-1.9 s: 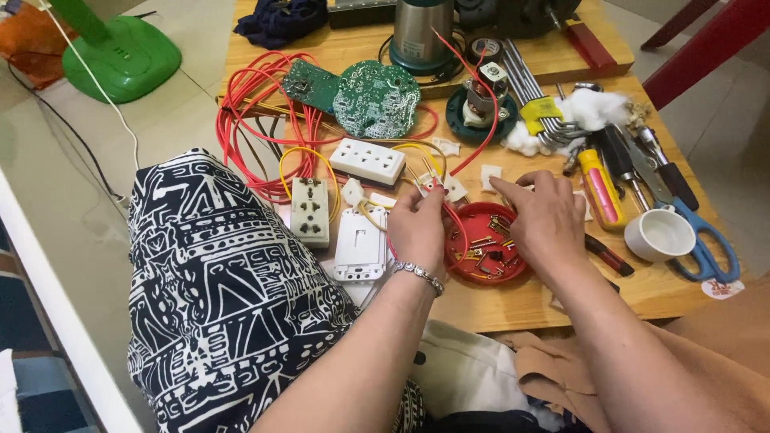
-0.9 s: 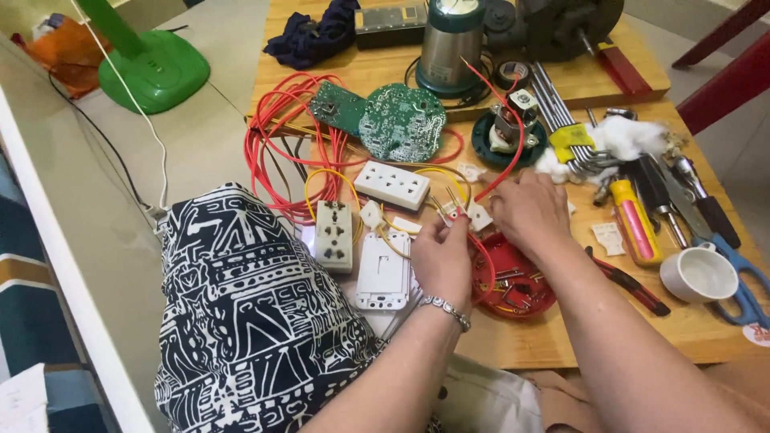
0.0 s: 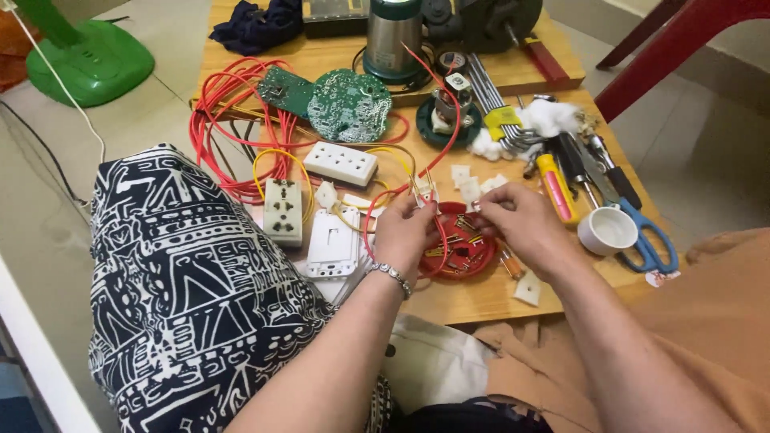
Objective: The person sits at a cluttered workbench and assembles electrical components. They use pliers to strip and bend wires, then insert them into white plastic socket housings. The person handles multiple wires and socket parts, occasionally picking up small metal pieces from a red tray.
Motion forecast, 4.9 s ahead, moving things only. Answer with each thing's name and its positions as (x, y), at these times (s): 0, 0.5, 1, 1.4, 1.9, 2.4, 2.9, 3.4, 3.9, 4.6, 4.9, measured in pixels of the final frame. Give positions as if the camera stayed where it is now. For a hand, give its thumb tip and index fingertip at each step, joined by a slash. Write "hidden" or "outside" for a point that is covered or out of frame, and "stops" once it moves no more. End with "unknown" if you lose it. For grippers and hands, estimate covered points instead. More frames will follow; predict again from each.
white two-pin plug with red wire: (425, 196) (438, 195) (454, 195) (457, 187) (461, 182) (479, 182) (481, 185) (491, 194) (482, 193) (481, 198) (483, 200)
white plastic plug cover: (470, 192) (464, 195) (457, 197) (457, 188) (461, 183) (479, 184) (478, 188) (491, 195) (479, 195) (481, 199) (483, 201)
left hand: (434, 202)/(423, 195) (446, 202)/(433, 197) (454, 205)/(446, 189) (463, 199)/(446, 190) (458, 192)/(448, 182) (466, 197)/(465, 179) (475, 211)/(467, 182) (481, 221)/(484, 207) (487, 212)/(475, 202) (485, 218)/(477, 215) (488, 220)/(480, 214)
right hand: (482, 206)/(484, 202) (477, 210)/(478, 190) (465, 204)/(470, 198) (466, 199)/(474, 198) (469, 188)/(474, 170) (475, 188)/(479, 167) (474, 186)/(481, 169) (475, 194)/(478, 182) (480, 179)/(469, 178) (487, 175)/(484, 180) (492, 177)/(483, 181)

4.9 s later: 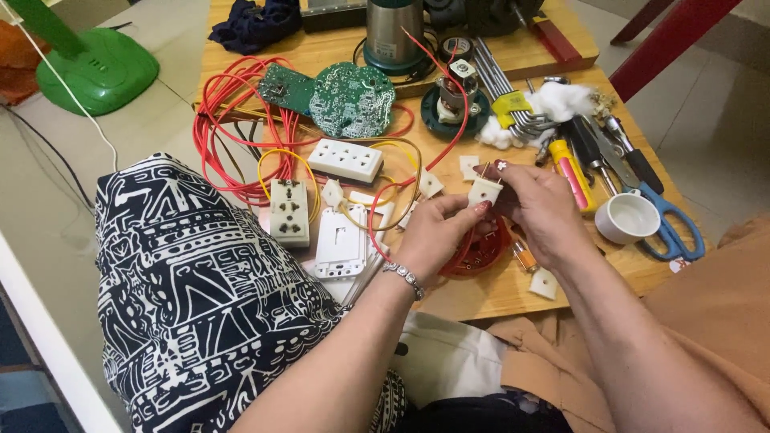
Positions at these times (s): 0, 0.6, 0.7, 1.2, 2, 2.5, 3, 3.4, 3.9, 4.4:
white two-pin plug with red wire: (485, 191) (488, 186) (487, 185) (477, 178) (480, 177) (473, 173) (475, 177) (433, 162) stops
white plastic plug cover: (485, 192) (484, 188) (483, 189) (477, 179) (480, 179) (473, 173) (475, 177) (433, 162) stops
left hand: (491, 212)/(482, 206) (487, 205)/(489, 196) (491, 204)/(490, 196) (483, 200)/(461, 192) (451, 191)/(472, 170) (468, 197)/(461, 161) (470, 190)/(466, 171) (439, 177)/(426, 171) stops
right hand: (494, 167)/(485, 171) (477, 180)/(485, 190) (481, 173)/(487, 186) (529, 146)/(485, 167) (499, 166)/(494, 175) (492, 173)/(493, 149) (493, 174)/(494, 155) (497, 215)/(499, 212) (489, 248)/(491, 246) (496, 242)/(494, 240)

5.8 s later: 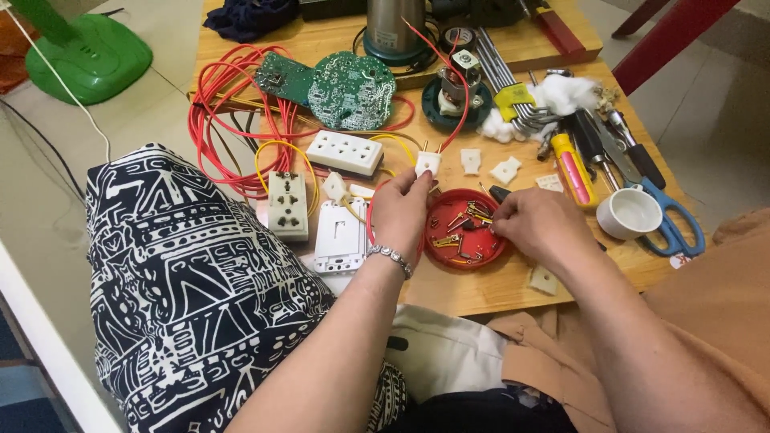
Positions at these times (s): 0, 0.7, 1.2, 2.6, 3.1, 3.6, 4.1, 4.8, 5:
white two-pin plug with red wire: (427, 164) (427, 165) (423, 158) (434, 170) (434, 171) (437, 170) (474, 193) stops
white plastic plug cover: (427, 164) (427, 165) (423, 158) (434, 170) (434, 171) (437, 170) (474, 193) stops
left hand: (434, 177)/(422, 173) (433, 176)/(420, 174) (428, 171)/(413, 169) (439, 182)/(428, 178) (439, 184)/(429, 179) (440, 183)/(430, 179) (474, 213)/(467, 195) (472, 209)/(468, 192) (471, 206)/(468, 190)
right hand: (499, 227)/(502, 228) (504, 228)/(499, 224) (515, 232)/(508, 227) (499, 238)/(499, 238) (497, 236)/(496, 234) (497, 234)/(498, 234) (491, 202)/(491, 195) (492, 191)/(504, 205) (479, 198)/(492, 207)

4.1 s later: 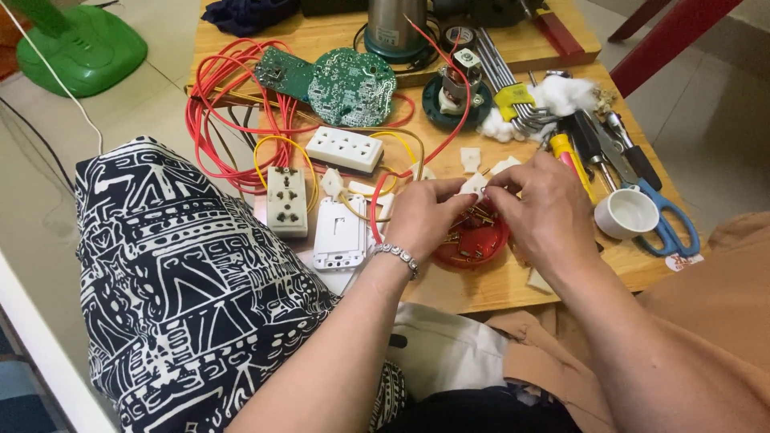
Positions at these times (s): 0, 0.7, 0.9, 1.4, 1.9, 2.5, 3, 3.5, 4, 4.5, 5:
white two-pin plug with red wire: (474, 185) (473, 184) (474, 181) (475, 181) (477, 181) (485, 186) (422, 158) (420, 159) (421, 162) stops
white plastic plug cover: (474, 185) (473, 184) (474, 181) (475, 181) (477, 181) (485, 186) (422, 158) (420, 159) (421, 162) stops
left hand: (474, 205)/(467, 187) (471, 201)/(467, 184) (471, 199)/(468, 182) (473, 201)/(468, 183) (475, 201)/(468, 182) (481, 214)/(486, 174) (426, 169)/(413, 171) (426, 169)/(412, 169) (427, 174)/(414, 172) (430, 177)/(418, 174) (431, 179)/(420, 177)
right hand: (491, 195)/(491, 188) (492, 183)/(504, 198) (479, 190)/(491, 200) (477, 189)/(487, 198) (477, 192)/(485, 202) (500, 177)/(498, 191) (499, 195)/(504, 197) (495, 214)/(481, 202) (467, 207)/(463, 198) stops

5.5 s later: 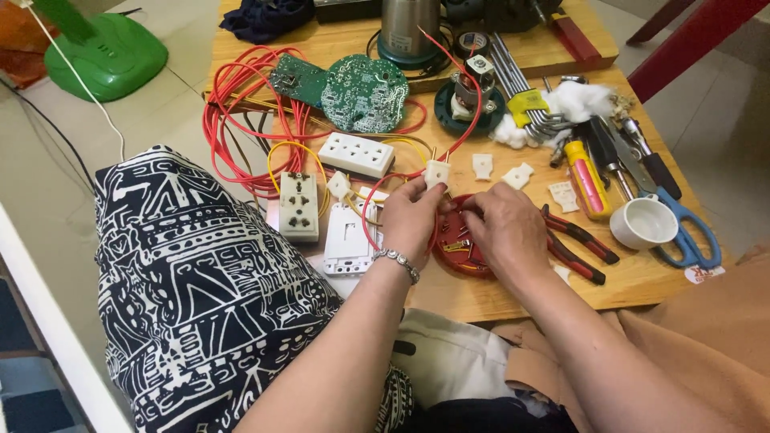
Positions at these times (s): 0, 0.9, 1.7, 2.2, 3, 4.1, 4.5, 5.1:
white two-pin plug with red wire: (437, 174) (461, 179) (441, 175) (433, 170) (430, 177) stops
white plastic plug cover: (437, 174) (461, 179) (441, 175) (433, 170) (430, 177) stops
small orange tester screwdriver: (531, 256) (531, 256) (531, 256) (531, 256) (531, 256) (482, 228) (477, 225) (483, 214)
left hand: (443, 188)/(429, 183) (469, 202)/(462, 185) (447, 190)/(433, 181) (438, 187)/(426, 176) (434, 194)/(425, 183) (430, 193)/(421, 177) stops
right hand: (472, 213)/(467, 207) (478, 189)/(480, 187) (503, 218)/(492, 211) (514, 214)/(520, 207) (552, 225)/(540, 219) (490, 256)/(493, 242) (487, 241)/(481, 233) (489, 227)/(486, 227)

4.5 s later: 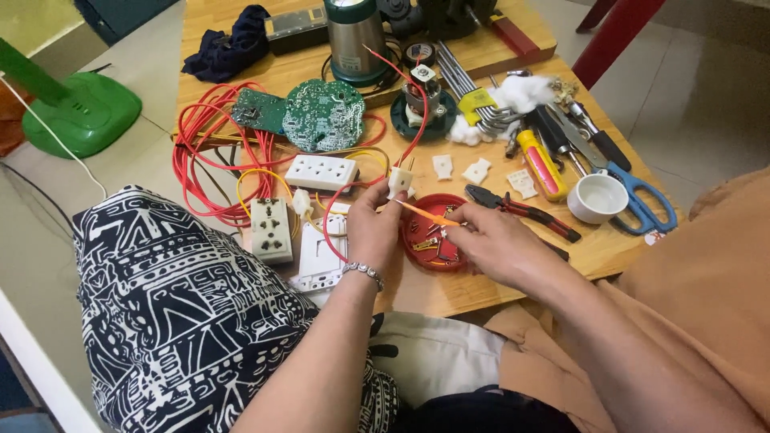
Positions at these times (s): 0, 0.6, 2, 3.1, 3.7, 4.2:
small orange tester screwdriver: (440, 220) (443, 209) (444, 204) (443, 206) (446, 209) (439, 204)
right hand: (455, 235)/(451, 229) (454, 221)/(454, 222) (463, 214)/(458, 223) (458, 212)/(455, 218) (461, 205)/(455, 206) (456, 214)/(450, 222)

